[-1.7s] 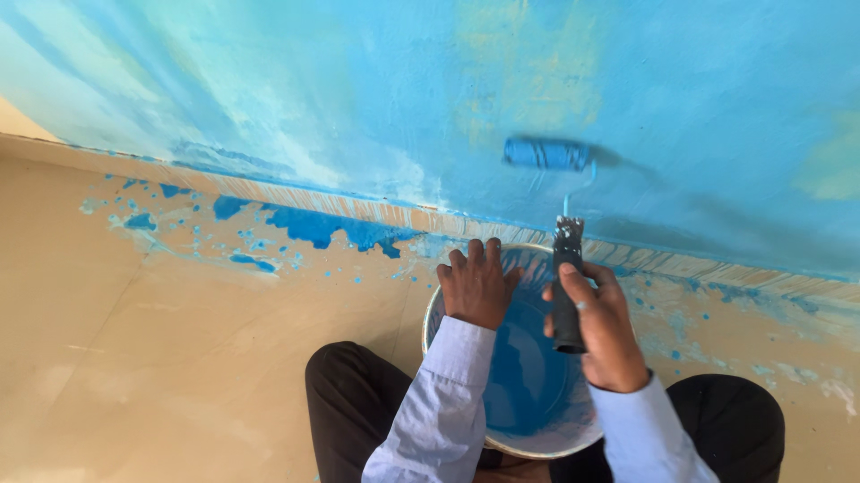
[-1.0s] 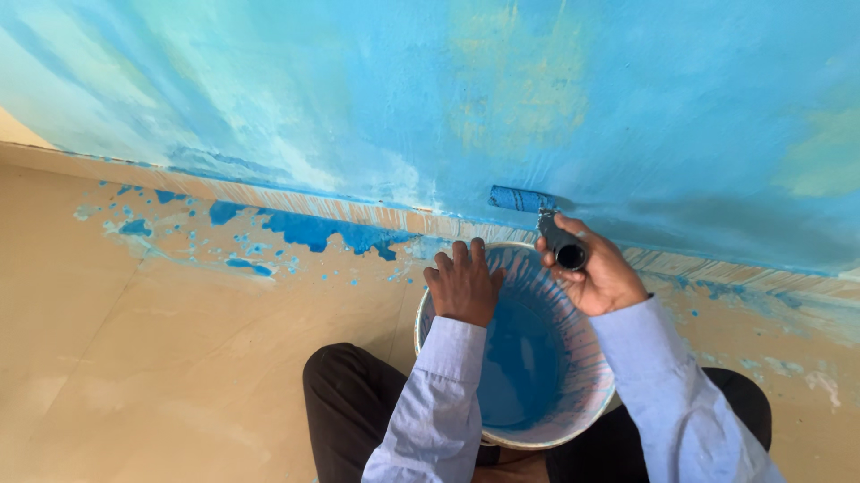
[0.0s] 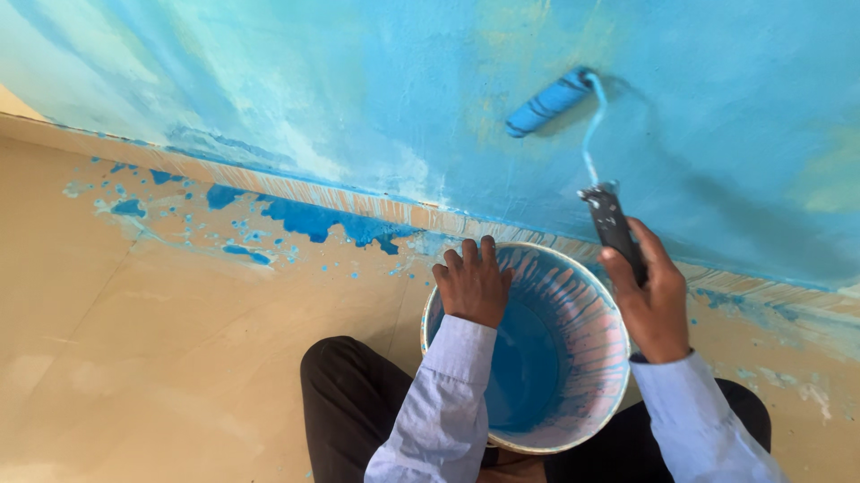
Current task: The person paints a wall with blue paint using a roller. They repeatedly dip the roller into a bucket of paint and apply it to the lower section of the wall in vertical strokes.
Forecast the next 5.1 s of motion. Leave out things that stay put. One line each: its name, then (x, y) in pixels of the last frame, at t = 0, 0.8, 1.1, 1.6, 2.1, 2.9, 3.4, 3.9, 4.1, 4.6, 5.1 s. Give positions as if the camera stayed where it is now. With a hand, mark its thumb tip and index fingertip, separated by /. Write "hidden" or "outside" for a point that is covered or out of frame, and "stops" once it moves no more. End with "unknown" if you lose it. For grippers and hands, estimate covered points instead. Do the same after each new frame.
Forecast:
small paint roller with black handle: (599, 196) (657, 287) (592, 367) (537, 359) (560, 365) (555, 383) (551, 393) (575, 386) (607, 381) (644, 400) (647, 390)
white bucket of blue paint: (525, 349) (502, 350) (493, 351) (507, 357) (572, 355) (584, 344) (586, 344) (589, 352) (587, 352) (572, 349) (570, 344)
left hand: (507, 274)/(482, 240) (493, 273)/(467, 235) (437, 304)/(416, 265) (432, 340)/(432, 293) (489, 345)/(490, 284) (495, 334)/(485, 276) (498, 333)/(487, 273) (501, 339)/(491, 279) (496, 345)/(490, 285) (485, 338)/(484, 279) (486, 331)/(485, 273)
right hand: (606, 251)/(619, 217) (668, 349)/(668, 315) (632, 428)/(637, 381) (559, 389)/(556, 359) (586, 383)/(583, 373) (588, 402)/(600, 367) (586, 406)/(596, 366) (628, 394)/(635, 386) (695, 394)/(693, 396) (723, 419)/(718, 424) (733, 429)/(722, 423)

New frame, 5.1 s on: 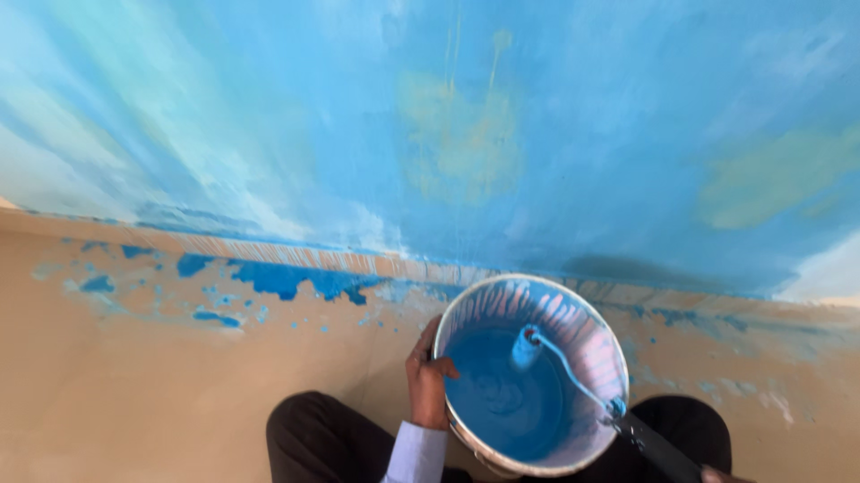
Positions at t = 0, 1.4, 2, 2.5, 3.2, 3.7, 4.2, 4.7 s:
small paint roller with black handle: (617, 415) (652, 457) (687, 437) (641, 370) (689, 381) (757, 408) (743, 390) (719, 371)
white bucket of blue paint: (531, 376) (538, 392) stops
left hand: (450, 371)/(447, 315) (451, 396)/(444, 335) (450, 397)/(445, 334) (448, 396)/(444, 335) stops
right hand: (698, 444)/(689, 439) outside/(688, 469) outside/(741, 473) (677, 415)/(695, 394) (731, 439)/(751, 415) (797, 468)/(800, 445) (779, 445)/(794, 424) (750, 431)/(773, 410)

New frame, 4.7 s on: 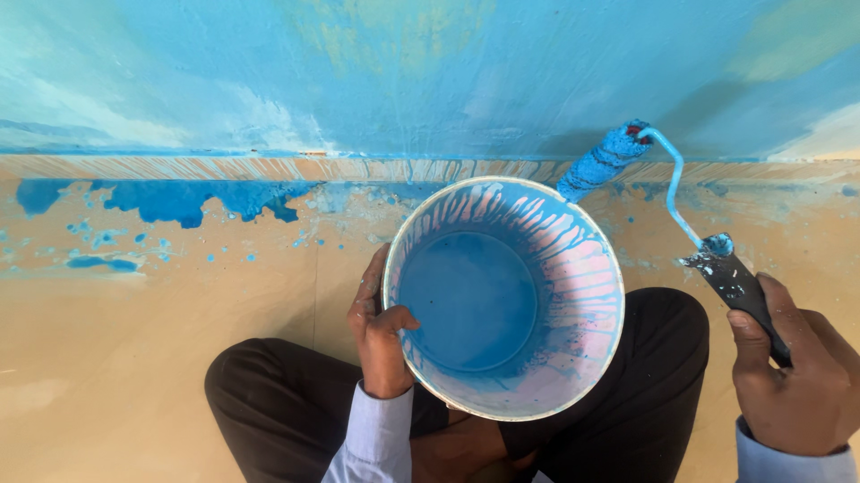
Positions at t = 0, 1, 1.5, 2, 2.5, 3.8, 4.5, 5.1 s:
small paint roller with black handle: (711, 252) (609, 235) (371, 213) (319, 230) (337, 222) (338, 233) (324, 217) (235, 100)
white bucket of blue paint: (503, 298) (503, 283) (502, 294) (502, 294) (502, 294) (502, 294) (523, 290) (508, 275)
left hand: (402, 316)/(391, 248) (407, 308)/(383, 248) (384, 286)/(372, 240) (314, 280)/(318, 247) (329, 265)/(331, 244) (354, 291)/(333, 250) (340, 278)/(319, 237) (274, 214)/(232, 135)
right hand: (736, 313)/(766, 291) (642, 296)/(620, 268) (390, 319)/(390, 258) (307, 297)/(322, 262) (331, 279)/(336, 253) (459, 213)/(468, 163) (433, 171)/(435, 181) (421, 168)/(432, 180)

